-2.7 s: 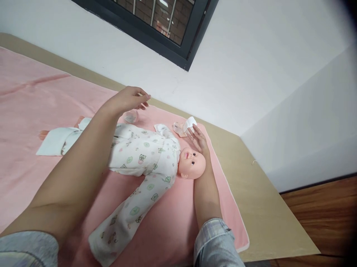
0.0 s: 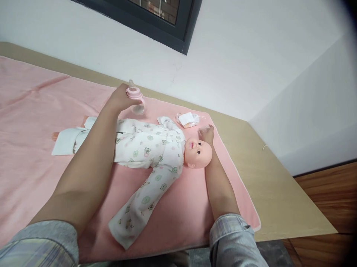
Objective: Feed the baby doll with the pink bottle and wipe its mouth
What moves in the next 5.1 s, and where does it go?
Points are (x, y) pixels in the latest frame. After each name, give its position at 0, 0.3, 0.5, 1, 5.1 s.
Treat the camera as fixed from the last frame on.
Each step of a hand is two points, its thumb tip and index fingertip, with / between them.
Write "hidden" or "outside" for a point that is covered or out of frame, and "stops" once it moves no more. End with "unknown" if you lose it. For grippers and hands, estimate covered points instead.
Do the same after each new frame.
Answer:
pink baby bottle: (136, 99) (153, 97) (177, 107) (190, 113) (209, 128)
clear bottle cap: hidden (206, 121) (211, 106) (201, 105) (215, 119)
left hand: (141, 104)/(132, 95) (159, 102)/(152, 87) (176, 116)/(175, 94) (187, 122)/(189, 97) unknown

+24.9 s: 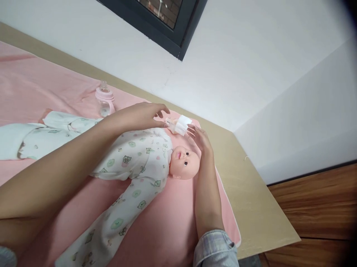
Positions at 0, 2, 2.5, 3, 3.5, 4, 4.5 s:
folded white tissue: (182, 125) (170, 123) (170, 130) (170, 151) (170, 154) (170, 151) (172, 148)
left hand: (168, 125)/(167, 115) (178, 128)/(178, 117) (179, 132)/(174, 129) (176, 152)/(176, 153) (173, 156)/(176, 158) (174, 153)/(175, 155) (176, 149)/(176, 150)
right hand: (194, 126)/(189, 126) (174, 128)/(173, 132) (177, 134)/(175, 133) (180, 137)/(179, 136) (178, 140)/(178, 140) (180, 140)/(179, 139) (182, 139)/(181, 138)

